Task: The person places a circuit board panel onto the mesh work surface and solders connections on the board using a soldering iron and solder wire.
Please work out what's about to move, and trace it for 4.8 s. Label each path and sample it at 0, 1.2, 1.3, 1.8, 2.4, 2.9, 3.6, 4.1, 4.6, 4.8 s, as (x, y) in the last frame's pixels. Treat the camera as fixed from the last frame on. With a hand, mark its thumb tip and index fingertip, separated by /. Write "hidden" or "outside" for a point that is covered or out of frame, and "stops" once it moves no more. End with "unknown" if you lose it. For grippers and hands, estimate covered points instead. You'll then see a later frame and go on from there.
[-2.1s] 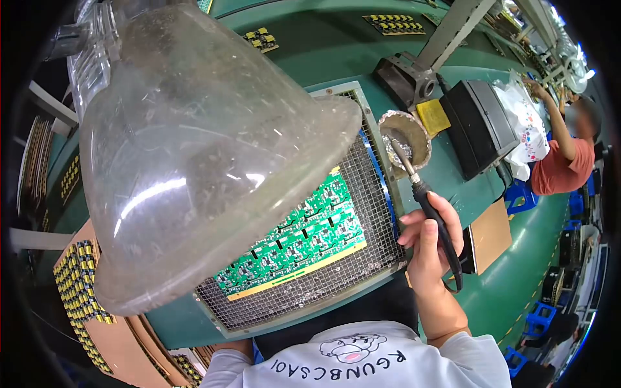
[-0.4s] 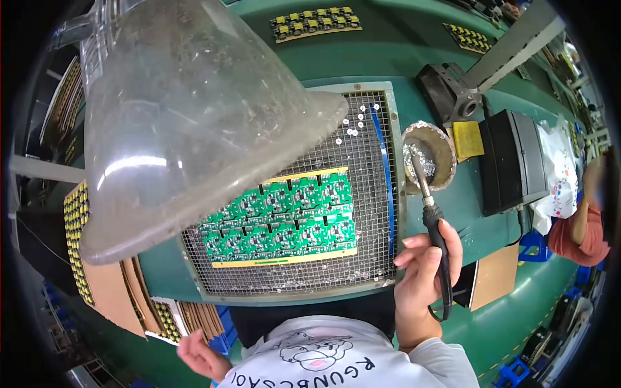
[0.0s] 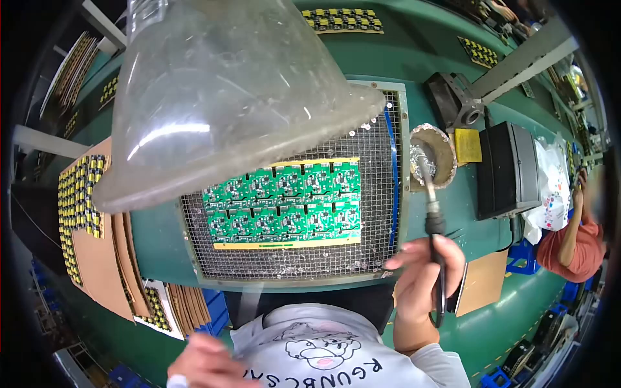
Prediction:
black-handled soldering iron: (436, 231) (393, 247) (387, 247) (357, 253) (457, 229) (379, 248) (368, 253) (459, 207) (432, 239) (379, 255)
thin solder wire: hidden (283, 234) (283, 236) (283, 243) (285, 238) (307, 215) (304, 216) (305, 231) (277, 244) hidden
left hand: outside (257, 250)/(260, 246) (258, 249)/(262, 246) (256, 251)/(260, 247) (258, 254)/(260, 249) (265, 250)/(266, 243) (261, 253)/(262, 245) (267, 257)/(270, 251) (250, 259)/(255, 253) (250, 257)/(254, 252)
right hand: (427, 272)/(436, 232) (396, 256)/(408, 243) (391, 256)/(403, 244) (349, 264)/(369, 248) (454, 245)/(460, 225) (371, 270)/(386, 246) (362, 272)/(377, 249) (458, 219)/(459, 200) (443, 260)/(443, 236) (377, 277)/(382, 254)

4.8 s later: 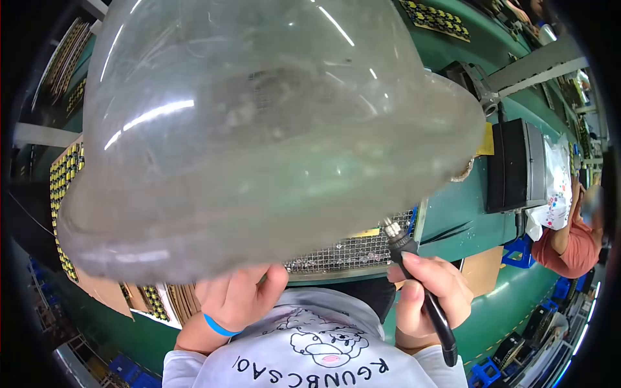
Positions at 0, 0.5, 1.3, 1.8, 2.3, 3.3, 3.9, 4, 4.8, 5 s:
black-handled soldering iron: (406, 252) (381, 298) (472, 223) hidden hidden (436, 327) (416, 339) (412, 362) (479, 267) (476, 258)
left hand: (260, 252)/(266, 248) (266, 246)/(273, 241) (248, 243)/(253, 237) (253, 235)/(259, 225) (253, 245)/(257, 236) (249, 248)/(255, 237) (252, 243)/(262, 230) (251, 243)/(261, 229) (237, 252)/(239, 239) (244, 249)/(251, 236)
right hand: (401, 275)/(411, 252) (367, 281)/(369, 260) (463, 214)/(468, 195) (474, 223)/(475, 201) (395, 269)/(397, 241) (430, 282)/(440, 250) (385, 285)/(399, 254) (370, 279)/(382, 249) (485, 235)/(489, 206) (472, 212)/(472, 191)

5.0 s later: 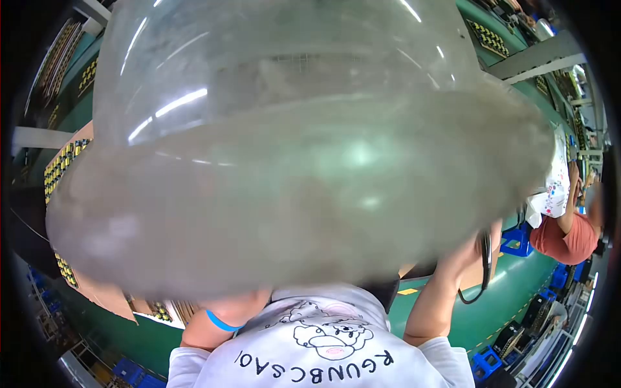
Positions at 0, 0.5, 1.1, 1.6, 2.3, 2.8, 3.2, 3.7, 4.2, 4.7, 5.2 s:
black-handled soldering iron: (485, 242) (482, 203) (409, 232) (424, 238) (427, 232) (438, 226) (447, 227) (482, 229) (484, 275) (469, 285) (458, 280)
thin solder wire: hidden hidden (318, 200) (312, 199) (332, 196) (346, 193) (334, 199) hidden hidden hidden hidden
left hand: (257, 242)/(266, 228) (264, 242)/(281, 225) (270, 247)/(285, 229) (261, 247)/(273, 230) (256, 249)/(271, 231) (292, 240)/(312, 222) (280, 240)/(299, 224) (225, 240)/(235, 223) (239, 236)/(251, 216) (226, 238)/(235, 223) (231, 243)/(241, 226)
right hand: (480, 198)/(479, 177) (490, 216)/(485, 192) (416, 257)/(413, 237) (434, 265)/(430, 242) (444, 258)/(436, 238) (456, 245)/(444, 230) (469, 251)/(457, 230) (479, 205)/(476, 186) (487, 251)/(476, 216) (464, 258)/(435, 222) (449, 245)/(420, 217)

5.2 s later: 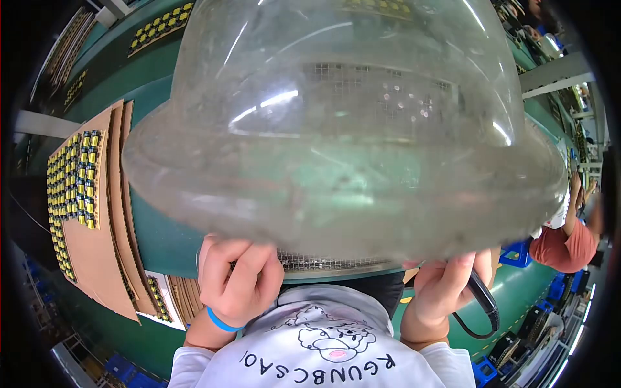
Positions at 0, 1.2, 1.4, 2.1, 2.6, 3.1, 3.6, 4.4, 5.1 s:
black-handled soldering iron: (475, 279) (377, 252) (444, 249) (418, 275) (372, 283) (369, 256) (489, 232) (459, 260) (451, 295)
left hand: (255, 246)/(270, 229) (261, 246)/(272, 230) (260, 246)/(272, 230) (256, 243)/(271, 227) (256, 243)/(270, 227) (256, 243)/(272, 228) (260, 243)/(276, 230) (246, 250)/(260, 236) (246, 243)/(249, 232)
right hand: (468, 249)/(441, 224) (368, 284)/(388, 250) (465, 279)/(459, 242) (398, 274)/(422, 245) (351, 271)/(375, 255) (358, 276)/(379, 251) (488, 205)/(490, 186) (471, 279)/(470, 243) (421, 275)/(425, 257)

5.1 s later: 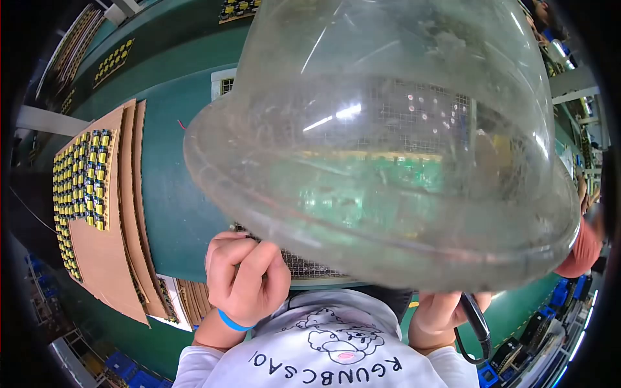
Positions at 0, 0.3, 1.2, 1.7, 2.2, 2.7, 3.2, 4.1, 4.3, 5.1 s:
black-handled soldering iron: (468, 301) (462, 297) (369, 258) (359, 264) (435, 263) (494, 220) (463, 259) (392, 255) (371, 254) (324, 263)
thin solder wire: hidden hidden (308, 210) (310, 207) (310, 215) (314, 217) (300, 216) (279, 207) stops
left hand: (270, 251)/(275, 241) (266, 255)/(275, 238) (266, 253)/(275, 234) (264, 252)/(275, 234) (263, 252)/(277, 239) (268, 254)/(283, 239) (259, 259)/(267, 239) (243, 251)/(248, 232) (245, 252)/(247, 232) (237, 250)/(245, 234)
right hand: (440, 282)/(444, 265) (439, 285)/(446, 261) (351, 288)/(377, 257) (348, 289)/(367, 264) (438, 291)/(453, 266) (502, 236)/(499, 216) (474, 298)/(474, 261) (408, 294)/(416, 254) (388, 296)/(397, 257) (312, 299)/(332, 264)

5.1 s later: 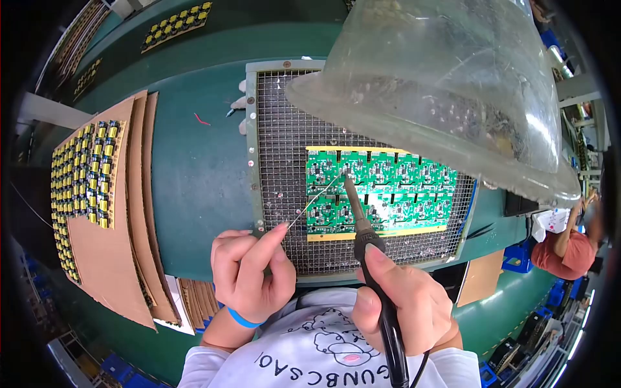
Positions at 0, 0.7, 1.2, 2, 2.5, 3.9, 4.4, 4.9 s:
black-handled soldering iron: (371, 250) (502, 206) (494, 227) (462, 238) (443, 240) (410, 245) (514, 212) (507, 207)
thin solder wire: (314, 199) (316, 208) (314, 211) (317, 190) (303, 195) (280, 204) (287, 195) (288, 193)
left hand: (267, 246)/(279, 227) (277, 249)/(286, 229) (276, 251)/(285, 231) (269, 240)/(282, 216) (259, 243)/(267, 219) (237, 241)/(243, 231) (247, 239)/(254, 227) (249, 239)/(258, 224)
right hand: (359, 287)/(380, 250) (507, 219)/(504, 202) (509, 250)/(504, 226) (481, 273)/(477, 240) (465, 284)/(457, 246) (413, 271)/(414, 253) (521, 235)/(519, 212) (517, 226)/(514, 206)

